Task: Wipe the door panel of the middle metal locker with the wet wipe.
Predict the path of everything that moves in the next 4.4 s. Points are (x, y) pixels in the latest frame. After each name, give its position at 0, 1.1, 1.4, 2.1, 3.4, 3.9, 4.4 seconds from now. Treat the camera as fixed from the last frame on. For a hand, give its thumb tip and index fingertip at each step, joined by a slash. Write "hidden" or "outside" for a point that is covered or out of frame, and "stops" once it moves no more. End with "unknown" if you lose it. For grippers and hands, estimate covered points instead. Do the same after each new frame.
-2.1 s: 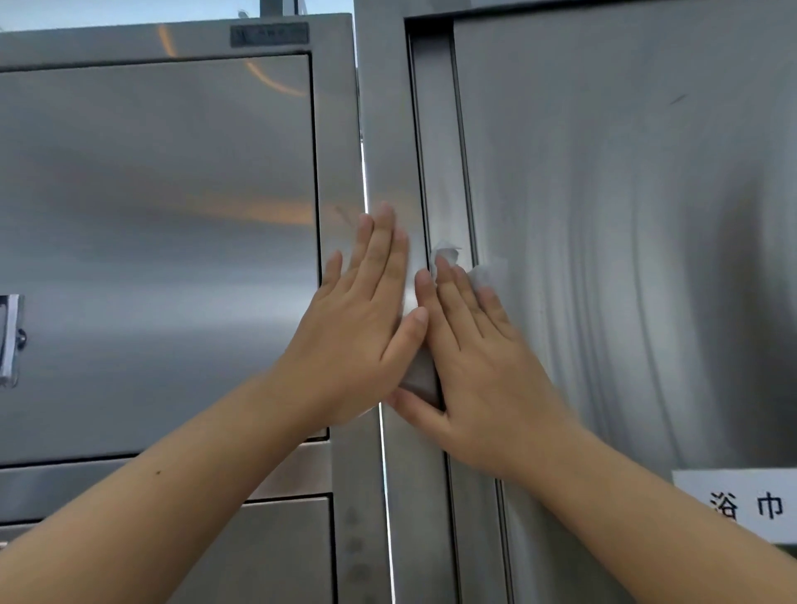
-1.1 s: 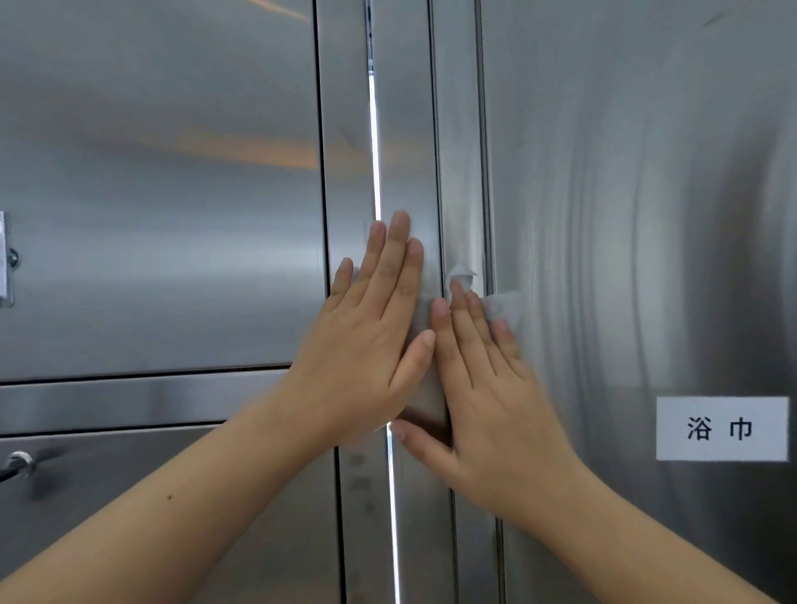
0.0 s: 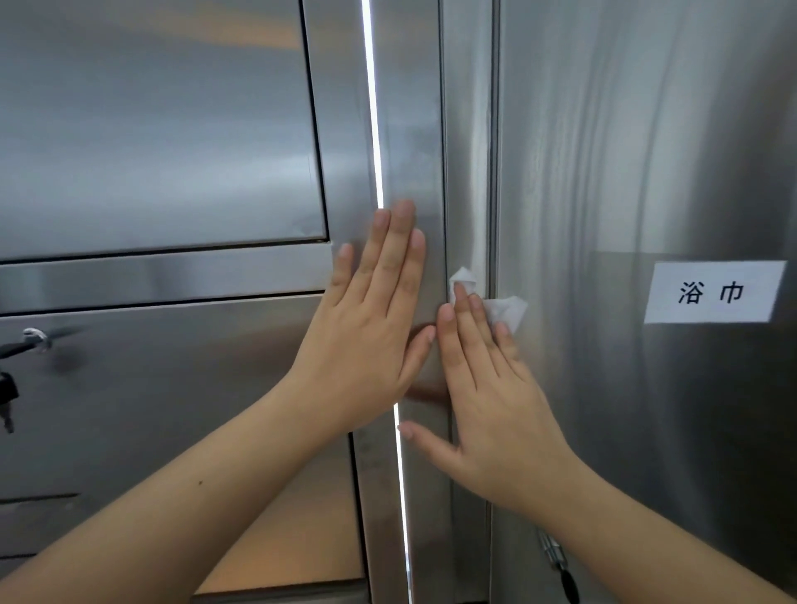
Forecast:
white wet wipe: (483, 306) (482, 432) (481, 460) (478, 537) outside outside outside
left hand: (433, 310)/(407, 220) (433, 432)/(420, 353) (431, 465)/(421, 386) (432, 527)/(423, 452) (426, 546)/(425, 472) (425, 551)/(426, 475) (423, 557)/(425, 477)
right hand: (398, 403)/(450, 300) (403, 521)/(450, 424) (406, 549)/(451, 452) outside/(449, 532) outside outside outside

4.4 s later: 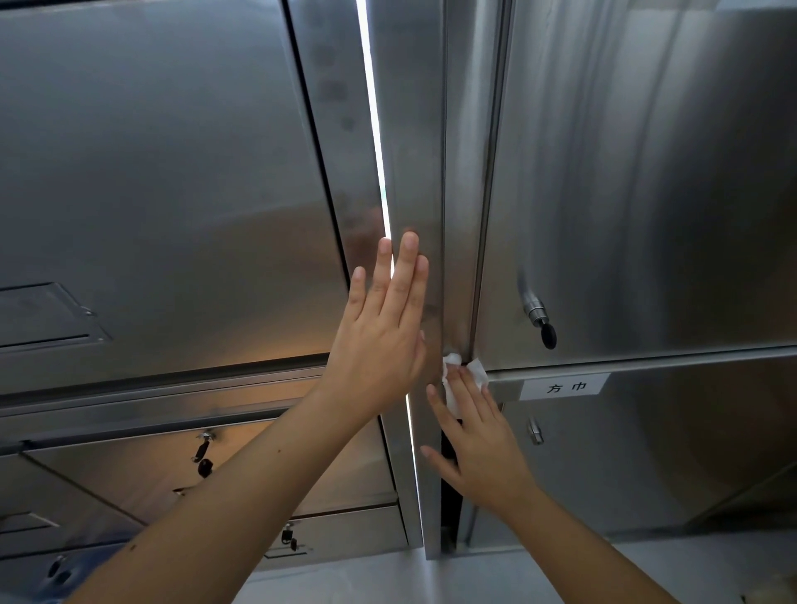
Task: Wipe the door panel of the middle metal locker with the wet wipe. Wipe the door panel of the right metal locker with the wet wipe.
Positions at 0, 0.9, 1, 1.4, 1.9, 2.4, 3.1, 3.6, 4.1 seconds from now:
white wet wipe: (463, 375) (478, 385) (489, 385) (677, 414) outside outside outside outside outside
left hand: (414, 320)/(415, 245) (409, 341)/(400, 269) (416, 347)/(405, 274) (557, 387)/(553, 294) outside outside outside outside outside
right hand: (420, 439)/(433, 379) (455, 439)/(451, 390) (465, 445)/(463, 392) (622, 471)/(656, 411) outside outside outside outside outside

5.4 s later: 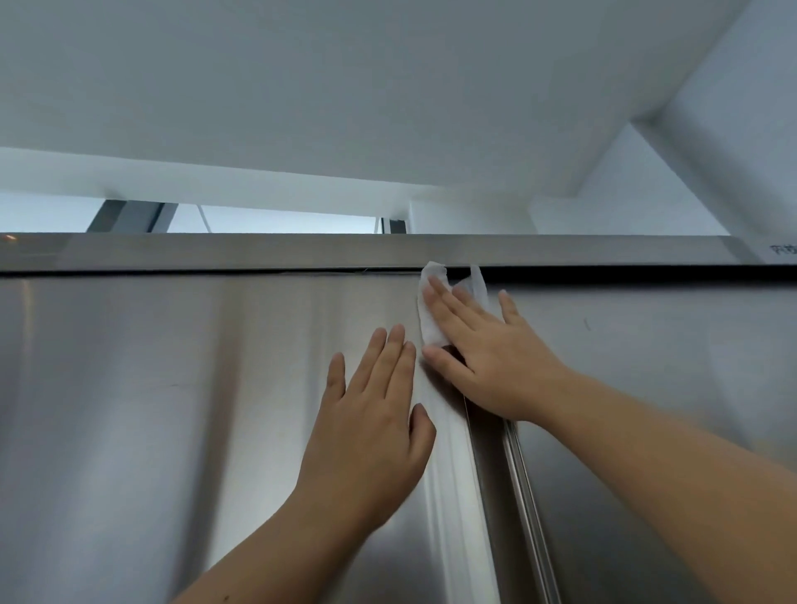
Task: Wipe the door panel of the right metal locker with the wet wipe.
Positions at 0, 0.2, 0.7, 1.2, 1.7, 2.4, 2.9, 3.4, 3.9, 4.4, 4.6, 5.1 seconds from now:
white wet wipe: (448, 301) (459, 303) (473, 297) (468, 306) (470, 299) (469, 327) (471, 316) (471, 307) (480, 371) (498, 445) (507, 469) (529, 551)
left hand: (414, 402)/(404, 351) (413, 401)/(403, 351) (413, 402)/(402, 350) (412, 401)/(401, 347) (412, 401)/(401, 347) (413, 401)/(399, 348) (410, 403)/(399, 349) (412, 401)/(399, 347) (429, 428)/(403, 365) (451, 507)/(427, 423) (452, 528)/(431, 441) outside/(437, 545)
right hand: (424, 338)/(430, 272) (434, 353)/(431, 279) (433, 350)/(450, 277) (431, 357)/(453, 282) (425, 341)/(452, 278) (447, 385)/(453, 306) (440, 369)/(451, 295) (429, 348)/(453, 284) (456, 437)/(462, 343) (472, 534)/(477, 415) (473, 561)/(481, 444) outside/(509, 544)

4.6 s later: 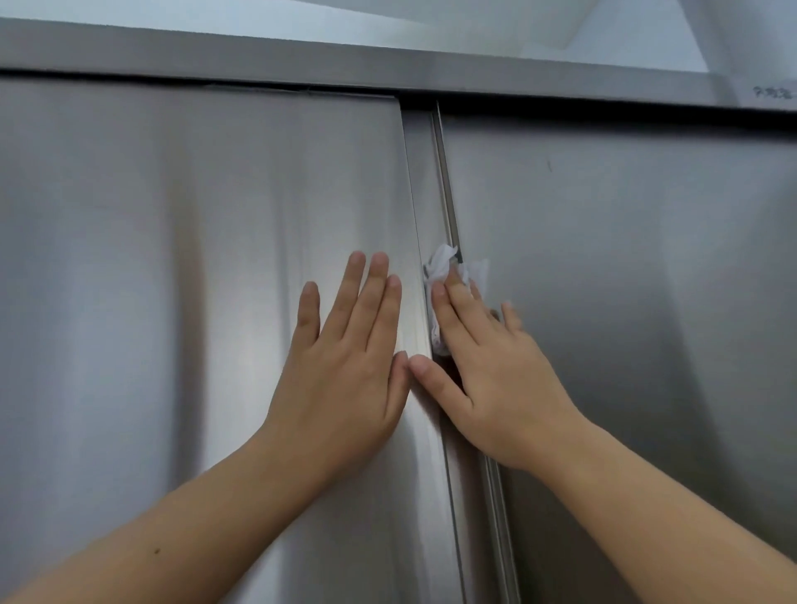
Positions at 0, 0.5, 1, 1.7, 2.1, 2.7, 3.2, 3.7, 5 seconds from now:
white wet wipe: (452, 286) (466, 357) (476, 423) (496, 540) outside outside outside outside outside
left hand: (399, 338)/(383, 270) (394, 434)/(385, 353) (405, 524)/(400, 428) outside/(423, 519) outside/(435, 594) outside outside outside outside
right hand: (412, 352)/(431, 273) (421, 434)/(450, 357) (428, 516)/(458, 421) outside/(473, 534) outside outside outside outside outside

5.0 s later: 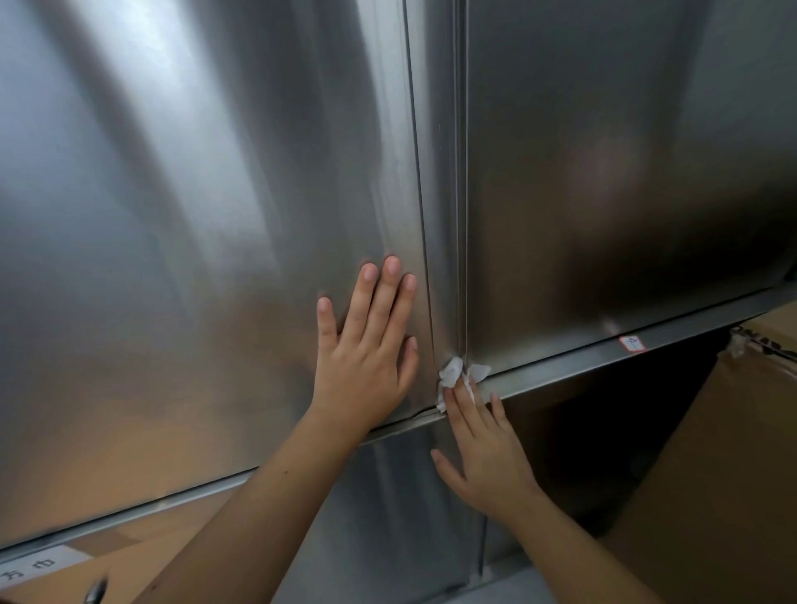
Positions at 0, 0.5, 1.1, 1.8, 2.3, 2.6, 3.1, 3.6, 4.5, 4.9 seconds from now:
white wet wipe: (461, 377) (459, 354) (459, 335) (459, 347) (458, 265) (454, 147) outside outside hidden hidden
left hand: (409, 326)/(406, 268) (408, 328)/(404, 267) (409, 328)/(405, 267) (408, 327)/(402, 266) (394, 297)/(392, 228) (361, 172)/(349, 67) outside unknown
right hand: (432, 448)/(447, 383) (425, 425)/(445, 358) (423, 406)/(444, 340) (427, 420)/(446, 356) (417, 345)/(440, 266) (407, 241)/(432, 151) outside unknown

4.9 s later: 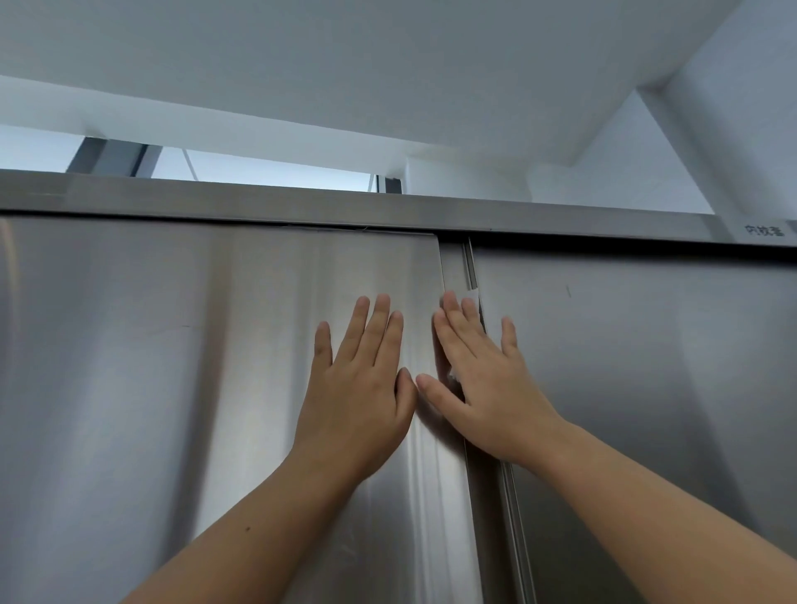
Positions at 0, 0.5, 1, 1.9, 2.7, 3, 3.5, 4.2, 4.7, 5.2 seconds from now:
white wet wipe: (463, 321) (465, 349) (459, 315) (433, 260) (432, 272) (431, 271) (432, 283) (435, 309) (440, 369) (445, 406)
left hand: (400, 364)/(388, 314) (398, 364)/(388, 316) (399, 364)/(388, 317) (400, 368)/(387, 317) (402, 369)/(389, 315) (400, 368)/(386, 316) (399, 376)/(386, 320) (396, 380)/(386, 330) (391, 430)/(387, 369) (383, 491)/(376, 413)
right hand: (426, 376)/(436, 294) (460, 387)/(444, 321) (459, 334)/(458, 296) (405, 285)/(420, 234) (403, 293)/(419, 240) (403, 291)/(422, 239) (408, 303)/(426, 249) (410, 332)/(426, 270) (424, 413)/(437, 326) (418, 444)/(441, 359)

